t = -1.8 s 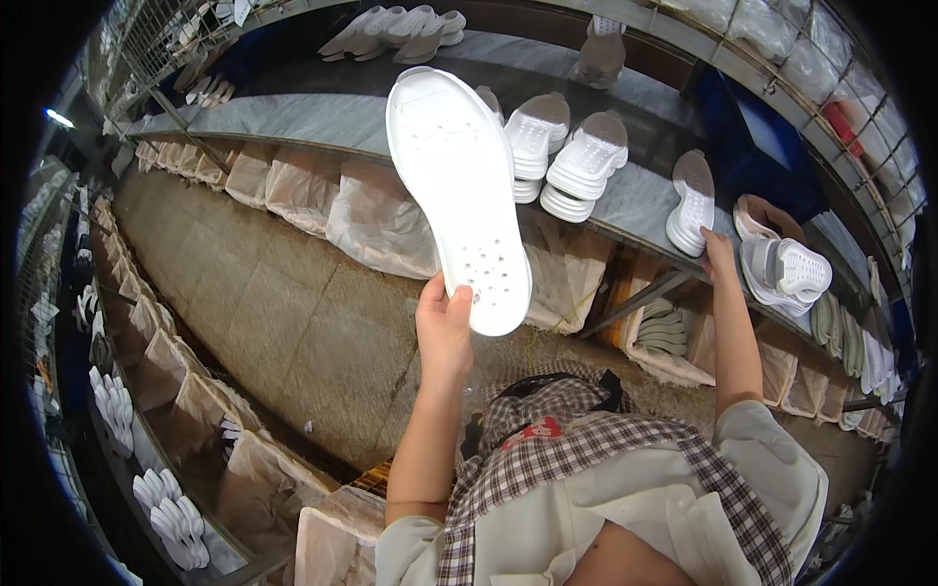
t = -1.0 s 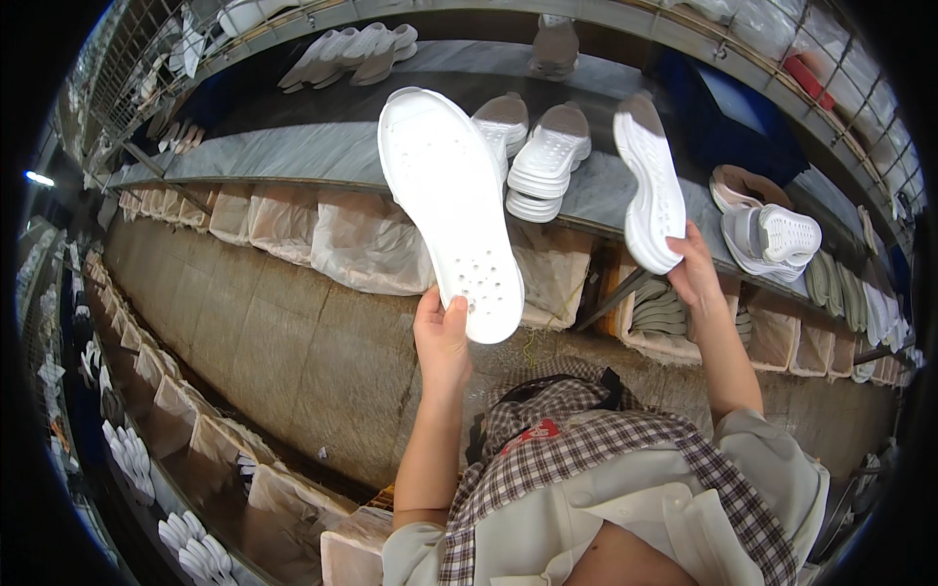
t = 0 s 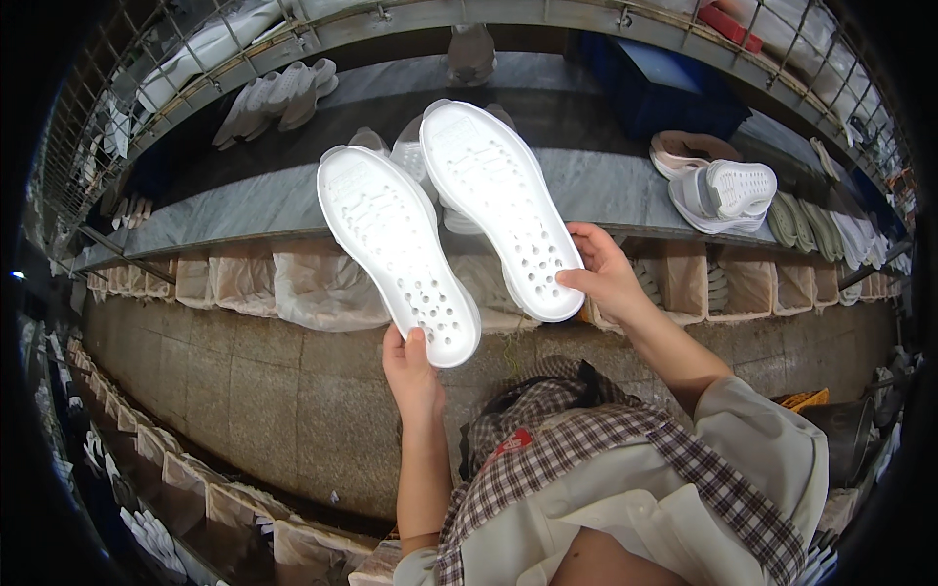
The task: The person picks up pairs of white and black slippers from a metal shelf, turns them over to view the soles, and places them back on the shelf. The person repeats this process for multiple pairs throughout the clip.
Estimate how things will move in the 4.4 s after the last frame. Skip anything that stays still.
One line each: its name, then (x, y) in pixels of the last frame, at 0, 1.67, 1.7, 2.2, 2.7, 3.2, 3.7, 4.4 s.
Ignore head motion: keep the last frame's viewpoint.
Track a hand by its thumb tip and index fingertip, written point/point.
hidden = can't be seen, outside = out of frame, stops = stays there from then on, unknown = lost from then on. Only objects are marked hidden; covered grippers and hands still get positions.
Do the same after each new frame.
white sole with grey tread: (399, 255) (429, 274) (432, 273) (449, 265) (561, 291) (577, 112) (543, 69) (533, 67)
white sole with grey tread: (501, 208) (483, 249) (482, 255) (517, 279) (566, 301) (583, 119) (563, 64) (550, 54)
left hand: (413, 327)/(412, 311) (458, 331)/(442, 312) (466, 332)/(448, 311) (520, 337)/(469, 292) (538, 301)/(557, 284) (524, 344)/(516, 307) (536, 378)/(510, 348) (523, 389)/(500, 365)
right hand: (558, 278)/(559, 229) (548, 315)/(542, 264) (541, 322)/(534, 270) (540, 339)/(527, 288) (646, 336)/(606, 297) (596, 136)/(601, 123) (558, 73)/(572, 63) (550, 58)/(567, 64)

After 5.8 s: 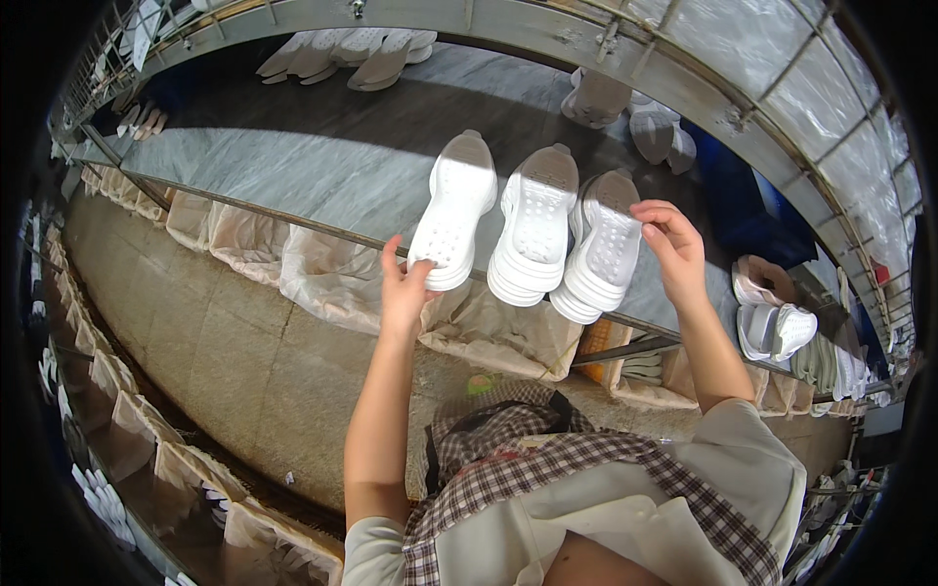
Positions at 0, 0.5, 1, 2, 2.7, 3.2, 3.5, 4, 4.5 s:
white sole with grey tread: (453, 209) (263, 284) (273, 282) (625, 223) stops
white sole with grey tread: (602, 89) (602, 89) (602, 89) (602, 89) (589, 100) (548, 75) (289, 179) (163, 362) (160, 421)
white sole with grey tread: hidden hidden hidden hidden hidden (538, 86) (331, 195) (239, 311) (226, 365)
stained white sole: hidden hidden hidden hidden hidden (515, 93) (305, 201) (265, 307) (246, 360)
white sole with grey tread: hidden hidden hidden hidden hidden (492, 103) (281, 206) (296, 337) (281, 394)
left hand: (426, 253)/(401, 240) (326, 325)/(342, 310) (294, 343)/(323, 348) (452, 402)/(459, 352) (435, 372)/(419, 355) (413, 319)/(396, 285) (324, 258)/(307, 226) (219, 329)/(255, 291) (208, 353)/(248, 318)
right hand: (646, 229)/(640, 219) (533, 315)/(529, 311) (435, 384)/(431, 378) (671, 206)/(674, 215) (593, 131)/(595, 103) (584, 107)/(567, 128) (414, 260)/(429, 240) (268, 322)/(261, 270) (246, 342)/(229, 313)

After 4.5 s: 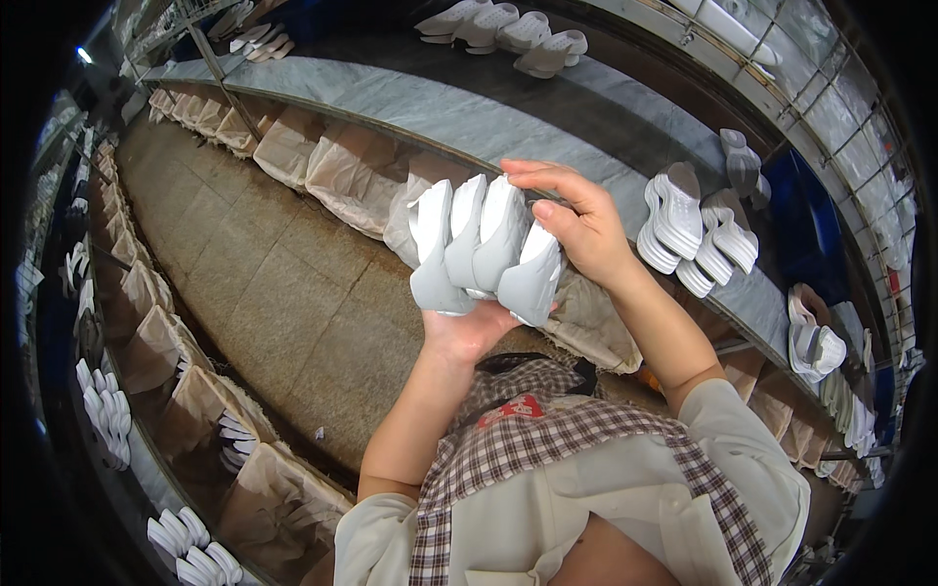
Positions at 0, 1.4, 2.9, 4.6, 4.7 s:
white sole with grey tread: (434, 249) (403, 268) (393, 299) (444, 252) (472, 247)
white sole with grey tread: (467, 237) (452, 247) (443, 257) (595, 257) (656, 259)
stained white sole: (501, 236) (517, 218) (582, 224) (719, 256) (740, 268)
white sole with grey tread: (533, 272) (537, 228) hidden (621, 257) (672, 261)
left hand: (436, 225)/(501, 203) (414, 253)/(459, 228) (431, 244)/(447, 234) (608, 125)/(647, 124) (662, 141)/(703, 146)
right hand: (538, 209)/(515, 183) (545, 232)/(577, 181) (576, 293)/(568, 233) (663, 253)/(645, 230) (717, 269)/(702, 250)

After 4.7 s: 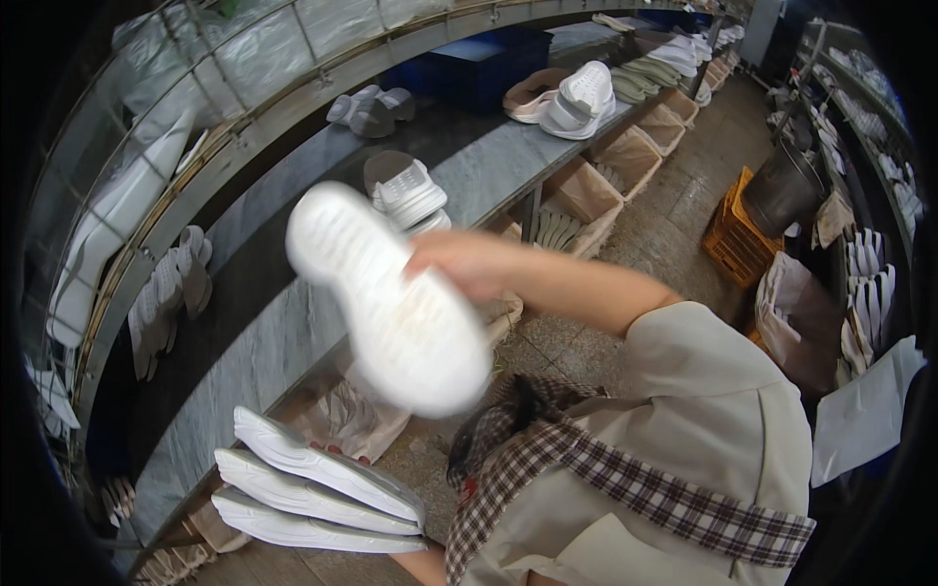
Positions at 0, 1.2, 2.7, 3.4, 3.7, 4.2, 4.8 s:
white sole with grey tread: (311, 529) (330, 275) (309, 543) (343, 513) (356, 519) (307, 523) (316, 539)
white sole with grey tread: (315, 497) (337, 259) (293, 493) (302, 466) (310, 465) (311, 489) (313, 516)
stained white sole: (388, 299) (595, 89) (572, 89) stops
white sole with grey tread: (325, 464) (360, 207) (268, 465) (252, 435) (256, 428) (291, 471) (283, 502)
left hand: (213, 429)/(208, 420) (290, 233)/(297, 202) (299, 503)/(284, 484) (321, 499)/(301, 478) (308, 496)/(293, 472) (306, 514)/(293, 490) (305, 512)/(303, 486)
right hand: (409, 269)/(389, 267) (611, 81)/(603, 90) (375, 490)/(312, 446) (355, 476)/(317, 441) (355, 467)/(302, 429) (323, 427)/(305, 447) (378, 496)/(305, 483)

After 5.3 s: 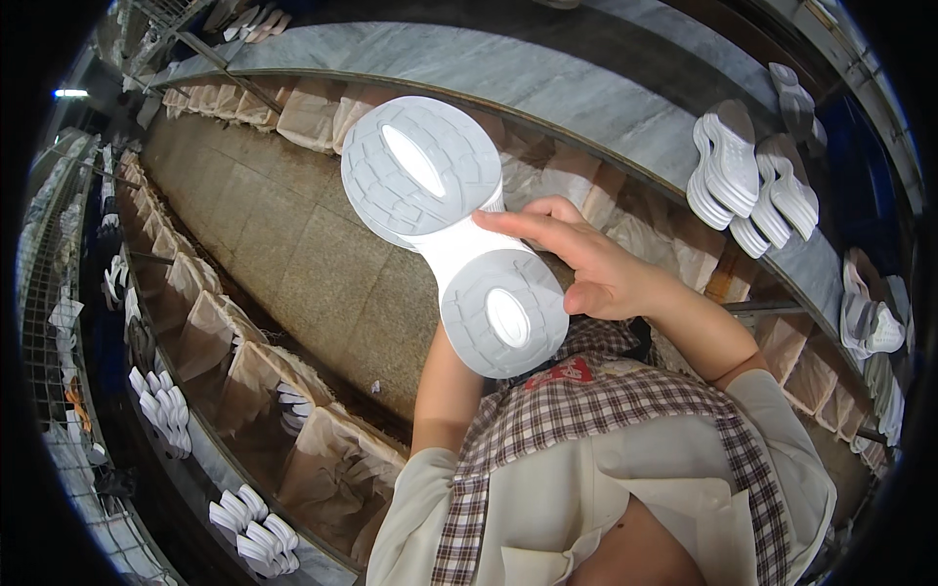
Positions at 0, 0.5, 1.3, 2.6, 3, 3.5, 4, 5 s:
white sole with grey tread: hidden hidden (445, 238) (452, 210) (476, 213) (485, 208) (510, 194) (438, 220)
white sole with grey tread: hidden hidden hidden (596, 144) (710, 123) (744, 138) (749, 148) (749, 148)
white sole with grey tread: (454, 234) (464, 229) (624, 88) (621, 81) (621, 81) (621, 81) (621, 81) (608, 79)
left hand: (492, 216)/(514, 207) (482, 213)/(520, 205) (445, 216)/(469, 192) (424, 209)/(477, 183) (461, 192)/(510, 180) (479, 191)/(526, 186) (500, 178)/(554, 178) (422, 206)/(467, 178)
right hand: (570, 327)/(491, 212) (530, 345)/(513, 227) (661, 114)/(629, 96) (686, 188)/(622, 160) (764, 172)/(723, 127) (788, 161)/(754, 145) (803, 194)/(784, 181) (611, 135)/(623, 105)

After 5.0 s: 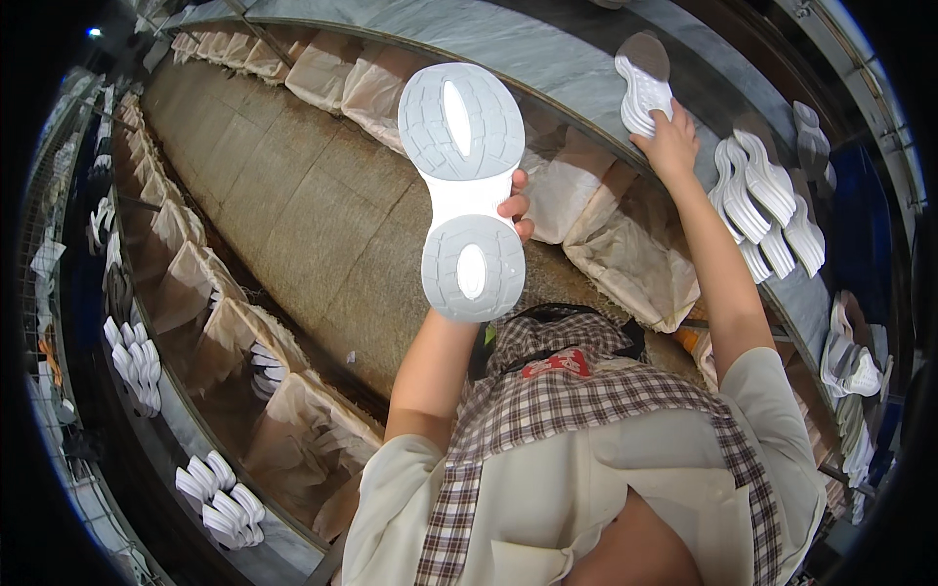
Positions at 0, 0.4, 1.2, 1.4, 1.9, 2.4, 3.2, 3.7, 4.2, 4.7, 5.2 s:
white sole with grey tread: (466, 193) (455, 192) (451, 231) (456, 231) (465, 233) (491, 228) (508, 250) (658, 135) (801, 88) (799, 129) (786, 117)
white sole with grey tread: (645, 85) (668, 102) (669, 162) (665, 166) (651, 152) (736, 125) (768, 112) (776, 93) stops
left hand: (451, 176)/(503, 155) (445, 186)/(495, 166) (502, 242)/(521, 211) (504, 222)/(530, 193) (517, 197)/(551, 176) (496, 198)/(520, 194) (510, 267)/(477, 261) (641, 150)/(637, 139) (606, 158)/(598, 122) (527, 357)/(502, 333) (528, 351)/(511, 334)
right hand: (636, 139)/(652, 112) (683, 119)/(686, 100) (758, 97)/(729, 91) (760, 97)/(732, 91) (765, 111)/(715, 82) (764, 132)/(746, 125) (777, 126)/(774, 138) (789, 105)/(771, 88) (822, 102)/(819, 93) (804, 145)/(807, 137) (786, 157)/(789, 143)

